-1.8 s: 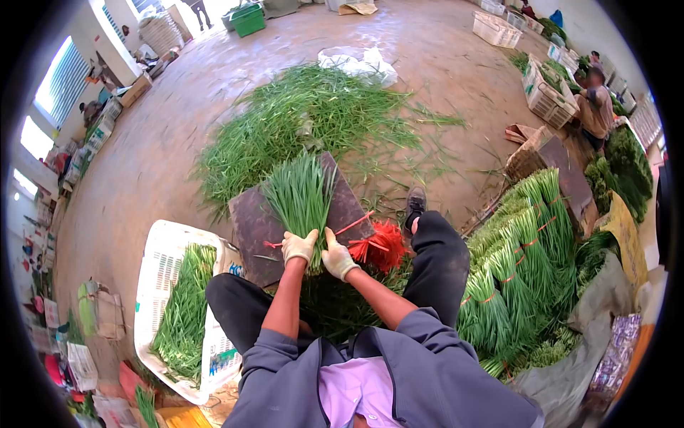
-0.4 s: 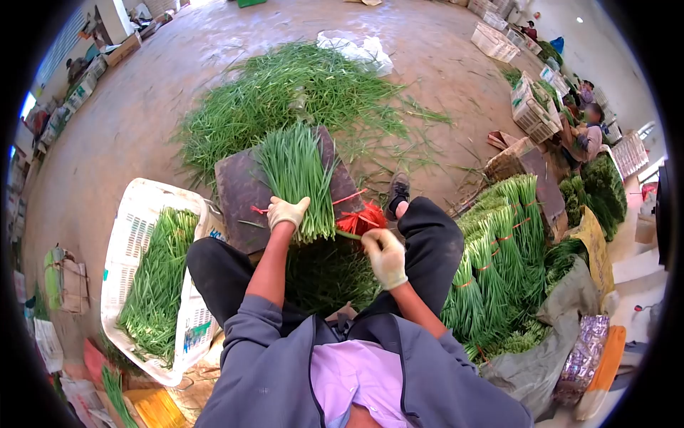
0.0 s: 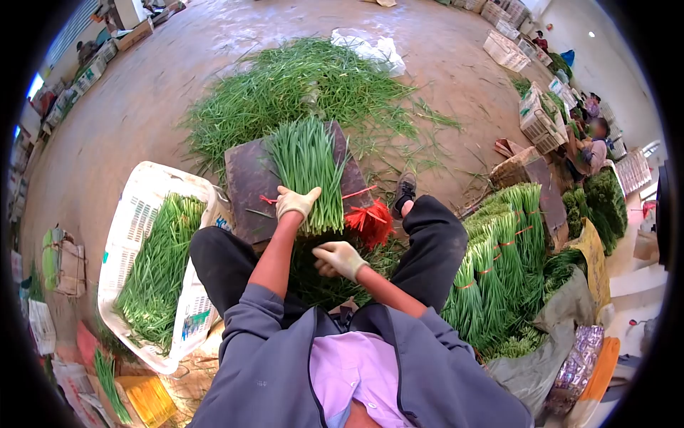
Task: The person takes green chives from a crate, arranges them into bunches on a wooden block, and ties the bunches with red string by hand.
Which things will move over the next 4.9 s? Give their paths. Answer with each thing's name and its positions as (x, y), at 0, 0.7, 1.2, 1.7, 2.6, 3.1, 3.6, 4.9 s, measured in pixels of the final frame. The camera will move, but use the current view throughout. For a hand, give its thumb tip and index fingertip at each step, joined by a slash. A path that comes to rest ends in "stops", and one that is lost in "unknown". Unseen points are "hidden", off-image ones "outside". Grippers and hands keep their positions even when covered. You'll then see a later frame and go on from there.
handful of green chives: hidden hidden hidden hidden (174, 244) (164, 230) (190, 218) (154, 217)
left hand: (320, 190)/(276, 188) (318, 191)/(281, 189) (270, 209)/(244, 198) (161, 301)/(152, 302) (176, 228)/(172, 231) (172, 233)/(165, 234) (202, 217)/(191, 214) (160, 232)/(158, 228)
right hand: (317, 251)/(315, 254) (337, 287)/(335, 278) (326, 295)/(324, 287) (325, 292)/(335, 291) (314, 284)/(324, 285) (312, 287)/(320, 286) (318, 287)/(325, 286) (166, 211)/(166, 203)

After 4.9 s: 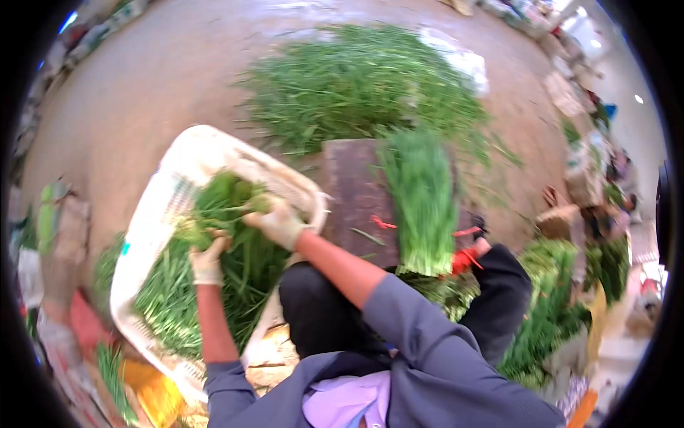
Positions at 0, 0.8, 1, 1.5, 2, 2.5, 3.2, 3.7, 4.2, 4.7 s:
handful of green chives: (219, 219) (458, 229) (447, 272) (428, 319) (424, 304) (445, 282) (417, 291) (414, 262) (366, 245) (368, 265)
left hand: (223, 239)/(219, 232) (258, 283)/(263, 261) (413, 329)/(426, 297) (379, 257)/(390, 246) (436, 266)/(432, 249) (463, 278)/(462, 267) (432, 243)/(428, 239) (376, 235)/(394, 251) (319, 225)/(344, 229) (326, 239)/(344, 245)
right hand: (246, 220)/(244, 205) (479, 219)/(486, 206) (490, 258)/(499, 249) (504, 335)/(495, 311) (458, 333)/(458, 320) (442, 340)/(444, 330) (447, 347)/(447, 338) (474, 315)/(455, 313) (469, 323)/(463, 304) (499, 312)/(490, 302)

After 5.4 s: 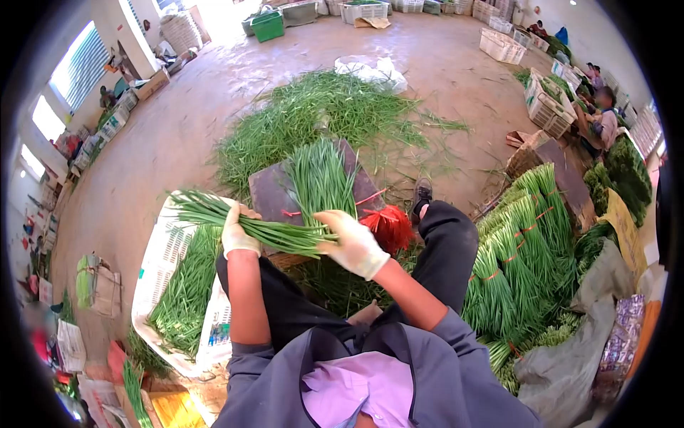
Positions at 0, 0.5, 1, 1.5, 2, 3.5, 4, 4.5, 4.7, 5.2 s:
handful of green chives: (256, 228) (267, 220) (272, 222) (300, 213) (294, 221) (244, 221) (251, 222) (259, 221) (254, 226) (265, 221)
left hand: (234, 201)/(237, 210) (267, 206)/(263, 198) (268, 205)/(267, 200) (295, 220)/(310, 203) (292, 215)/(300, 201) (231, 221)/(220, 198) (239, 221)/(233, 193) (240, 217)/(236, 193) (230, 220)/(227, 198) (248, 217)/(249, 189)
right hand: (323, 246)/(320, 220) (317, 246)/(309, 242) (324, 250)/(327, 212) (315, 258)/(304, 247) (330, 238)/(330, 228) (346, 291)/(341, 280) (312, 247)/(313, 237) (314, 229)/(310, 222) (355, 235)/(341, 230) (329, 237)/(333, 226)

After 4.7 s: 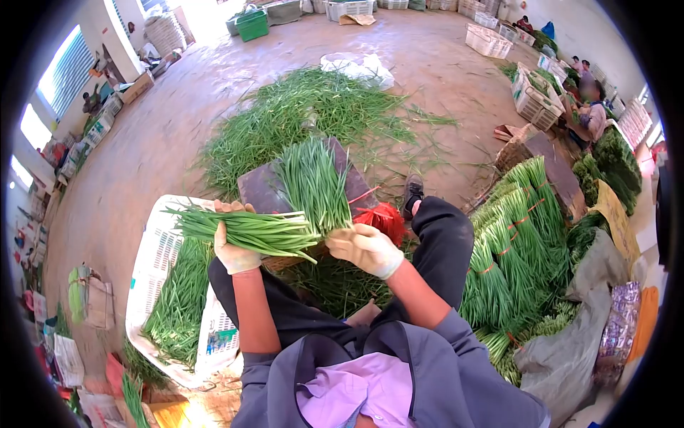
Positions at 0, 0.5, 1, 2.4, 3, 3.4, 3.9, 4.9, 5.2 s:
handful of green chives: (248, 230) (260, 225) (275, 220) (263, 227) (246, 228) (259, 231) (263, 228) (254, 228) (264, 233)
left hand: (223, 226)/(219, 202) (242, 221)/(242, 192) (271, 229)/(273, 192) (240, 212)/(241, 202) (217, 211)/(219, 199) (228, 211)/(231, 202) (242, 210)/(240, 200) (211, 218)/(217, 208) (241, 218)/(242, 201)
right hand: (355, 236)/(339, 231) (326, 239)/(330, 227) (316, 249)/(320, 222) (434, 200)/(435, 192) (349, 274)/(352, 269) (331, 243)/(332, 239) (328, 240)/(337, 230) (352, 230)/(340, 221) (357, 215)/(345, 204)

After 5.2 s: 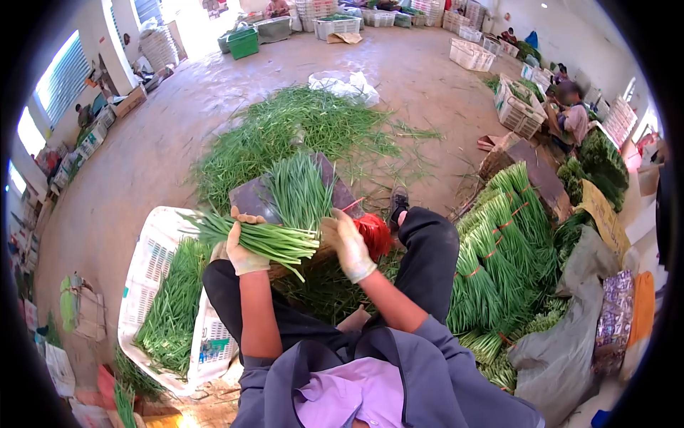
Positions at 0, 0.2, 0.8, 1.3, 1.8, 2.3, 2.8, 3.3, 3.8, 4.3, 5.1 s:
handful of green chives: (256, 238) (256, 239) (255, 244) (272, 189) hidden hidden hidden hidden hidden hidden hidden
red string: (347, 208) (347, 208) (347, 208) (347, 208) (347, 208) (347, 208) (347, 208) (347, 208) (347, 208) (350, 205) (337, 221)
left hand: (235, 224)/(236, 208) (232, 225)/(232, 207) (234, 225)/(238, 209) (268, 168)/(277, 169) (283, 218)/(272, 227) (303, 207)/(282, 217) (298, 213)/(283, 215) (292, 218)/(285, 218) (313, 201)/(276, 206) (314, 211)/(276, 212) (322, 218)/(285, 203)
right hand: (343, 220)/(332, 211) (320, 245)/(316, 234) (333, 261)/(336, 229) (302, 240)/(311, 212) (302, 220)/(323, 209) (300, 235)/(319, 225) (317, 219)/(323, 219) (307, 206)/(309, 205) (344, 167)/(342, 163) (338, 210)/(343, 203) (354, 206)/(356, 206)

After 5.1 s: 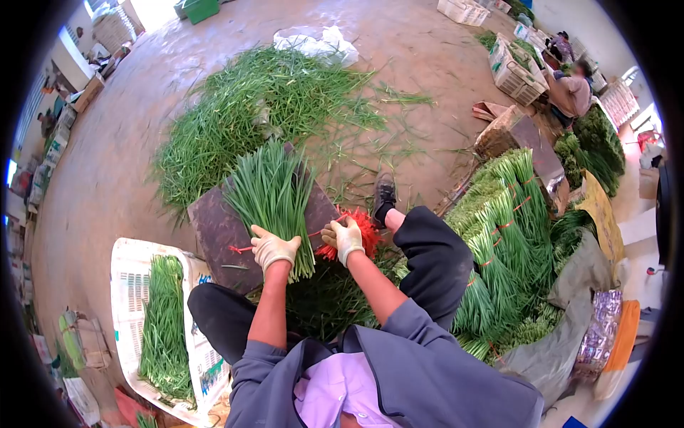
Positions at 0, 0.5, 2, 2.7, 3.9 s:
large bunch of green chives: (274, 209) (281, 211) (283, 220) stops
red string: (315, 234) (314, 218) (290, 240) (283, 239) (266, 241)
left hand: (297, 241)/(250, 227) (299, 249)/(258, 228) (292, 255)/(255, 229) (250, 238)/(247, 241) (262, 242)/(261, 242)
right hand: (334, 220)/(337, 217) (322, 211)/(321, 211) (287, 245)/(287, 240) (285, 246)/(286, 239) (258, 249)/(269, 244)

